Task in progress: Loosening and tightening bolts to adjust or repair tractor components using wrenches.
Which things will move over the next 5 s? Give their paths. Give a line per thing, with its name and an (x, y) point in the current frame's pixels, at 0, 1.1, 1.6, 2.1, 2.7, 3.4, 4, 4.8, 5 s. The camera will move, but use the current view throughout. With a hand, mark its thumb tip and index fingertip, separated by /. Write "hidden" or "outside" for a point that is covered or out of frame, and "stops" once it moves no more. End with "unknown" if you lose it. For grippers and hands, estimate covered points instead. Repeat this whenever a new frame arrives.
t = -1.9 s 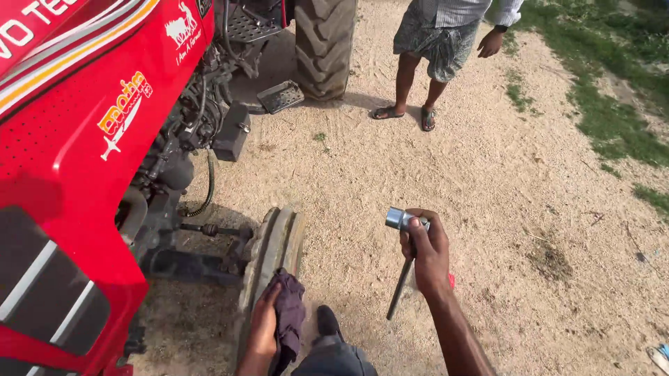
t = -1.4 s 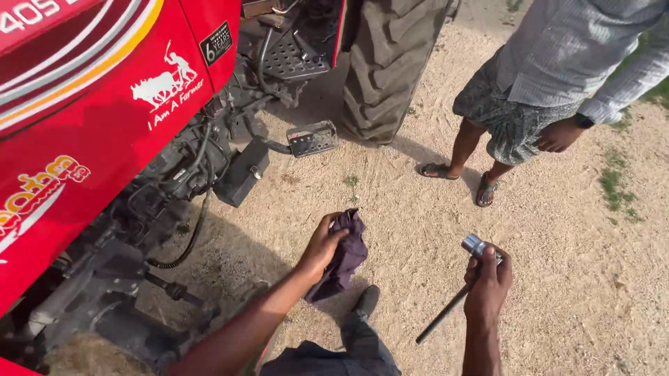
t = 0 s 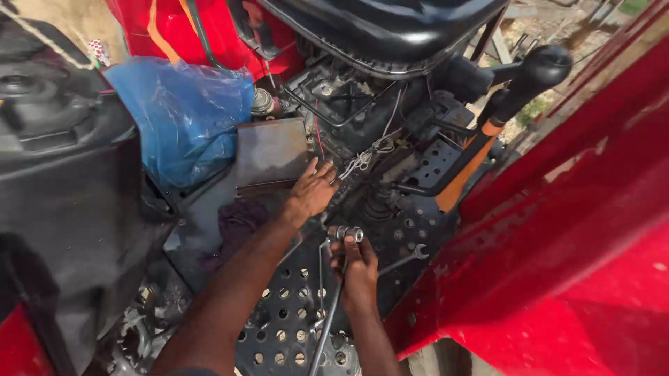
long-handled socket wrench: (333, 303) (328, 217) (356, 199) (359, 210) (374, 199) (369, 196) (368, 202) (363, 206) (367, 201)
left hand: (328, 192)/(338, 178) (324, 162)/(334, 155) (328, 168)/(339, 154) (333, 171)/(337, 160) (343, 186)/(336, 162) (342, 154)/(332, 152) stops
right hand: (350, 236)/(339, 232) (333, 157)/(334, 162) (337, 163)/(337, 172) (376, 238)/(377, 243) (420, 207)/(414, 213) (422, 215)/(414, 217) (418, 223)/(402, 229) (410, 235)/(394, 235) (418, 231)/(402, 230)

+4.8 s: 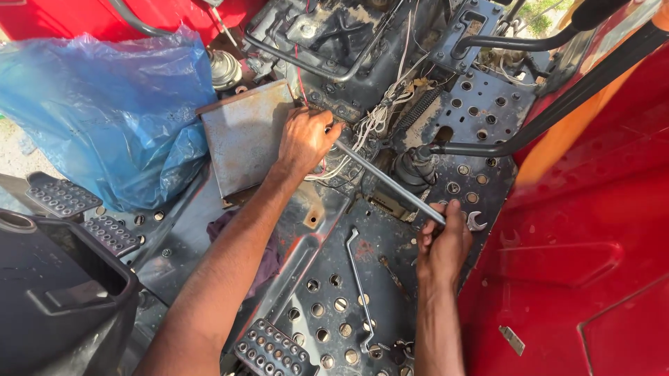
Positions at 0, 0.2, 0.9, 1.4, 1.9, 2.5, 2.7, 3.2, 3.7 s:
long-handled socket wrench: (389, 180) (393, 173) (318, 214) (335, 208) (346, 218) (335, 198) (336, 183) (328, 180) (326, 210)
left hand: (342, 125)/(329, 127) (345, 123)/(331, 122) (351, 127)/(339, 130) (356, 138)/(346, 145) (356, 143)/(353, 122) (336, 229)/(332, 221) (350, 236)/(344, 231) (339, 232)/(330, 225) (334, 213)/(333, 204)
right hand: (459, 204)/(436, 209) (466, 197)/(444, 199) (320, 260)/(305, 252) (331, 264)/(324, 264) (333, 269)/(334, 264) (354, 264)/(347, 259) (273, 234)/(275, 239) (321, 239)/(321, 239) (329, 225)/(326, 239)

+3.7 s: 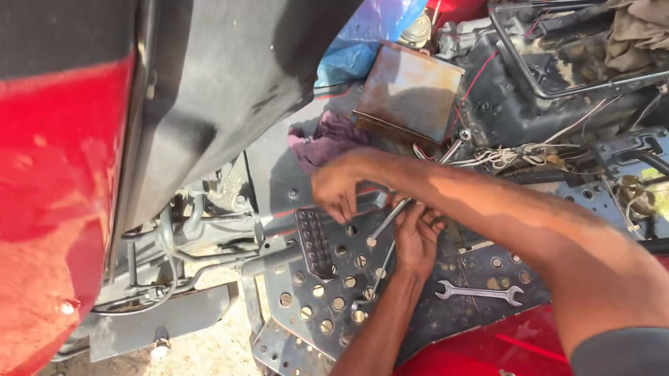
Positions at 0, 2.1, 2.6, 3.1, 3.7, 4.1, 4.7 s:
long-handled socket wrench: (408, 198) (423, 188) (440, 189) (439, 174) (435, 171) (436, 174) (424, 168)
blue plastic bag: (366, 37) (366, 37) (366, 37) (366, 37) (366, 37) (378, 7) outside
left hand: (413, 205)/(416, 199) (421, 221)/(413, 210) (394, 233)/(402, 225) (393, 231)/(394, 213) (415, 225)/(414, 220) (365, 81)/(363, 68) outside
right hand: (372, 218)/(360, 226) (378, 262)/(382, 270) (367, 226)/(368, 234) (390, 199)/(387, 191) (394, 202)/(396, 195) (393, 204)/(393, 201) (381, 198)/(379, 195)

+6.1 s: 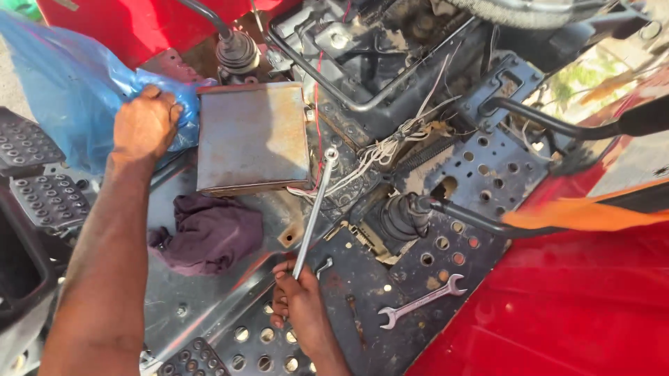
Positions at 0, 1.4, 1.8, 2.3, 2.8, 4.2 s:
long-handled socket wrench: (311, 222) (323, 219) (323, 214) (322, 220) stops
blue plastic bag: (94, 99) (135, 109) (135, 106) (134, 108) (126, 104) (109, 98)
left hand: (179, 109)/(171, 105) (146, 143)/(130, 147) (128, 139)/(128, 144) (144, 138)/(147, 138) (162, 139)/(167, 138) (170, 107)/(171, 89)

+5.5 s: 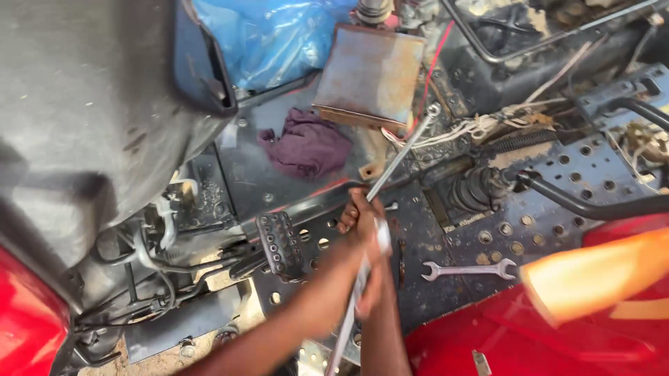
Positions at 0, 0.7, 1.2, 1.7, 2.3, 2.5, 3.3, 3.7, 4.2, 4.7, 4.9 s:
long-handled socket wrench: (397, 162) (394, 163) (393, 165) (396, 163) (395, 168) (393, 170) (395, 169) (394, 168) (393, 169) (388, 173) (385, 175)
large ring spanner: (355, 295) (280, 287) (308, 272) (316, 341) (320, 288) (303, 262) (298, 243) (296, 235) (295, 235) (294, 230) (290, 230)
left hand: (372, 239)/(379, 257) (338, 258)/(332, 252) (341, 254)/(336, 250) (292, 292)/(305, 303) (264, 268)/(277, 253) (256, 254)/(273, 237) (258, 249)/(266, 235) (276, 245)/(278, 226) (275, 245)/(276, 224) (276, 241)/(284, 225) (278, 236)/(287, 224)
right hand: (369, 198)/(364, 204) (352, 193)/(351, 195) (353, 193)/(348, 197) (354, 193)/(350, 200) (355, 199)/(348, 206) (354, 199)/(348, 207) (357, 202)/(350, 210) (361, 201)/(350, 210) (365, 199)/(349, 207) (371, 185)/(356, 196) (365, 184)/(346, 194)

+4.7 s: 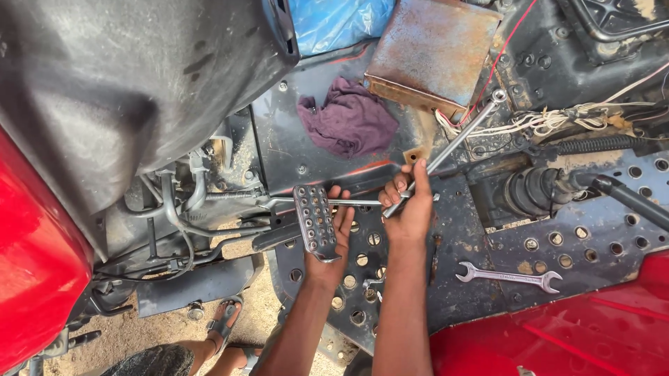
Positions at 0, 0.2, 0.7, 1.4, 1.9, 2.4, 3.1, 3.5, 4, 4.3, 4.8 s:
long-handled socket wrench: (443, 155) (440, 156) (443, 158) (444, 160) (449, 173) stops
large ring spanner: (337, 202) (333, 200) (336, 198) (331, 201) (336, 208) (349, 219) (350, 218) (350, 215) (347, 214) (341, 218) (357, 231)
left hand: (317, 210)/(327, 195) (319, 205)/(330, 194) (332, 210)/(340, 201) (265, 197)/(260, 207) (263, 212)/(266, 211) (265, 222)/(271, 227) (270, 228)/(273, 226) (265, 228)/(268, 232) (260, 227)/(269, 227) (276, 260)/(276, 237) (337, 301)/(336, 254)
right hand: (427, 164)/(409, 174) (423, 162)/(401, 169) (435, 169)/(406, 179) (439, 174)/(408, 186) (318, 208)/(299, 203) (342, 215)/(309, 215) (346, 212)/(314, 213) (324, 202)/(311, 203) (330, 200)/(313, 200) (316, 200)/(302, 199) (308, 225)/(302, 204)

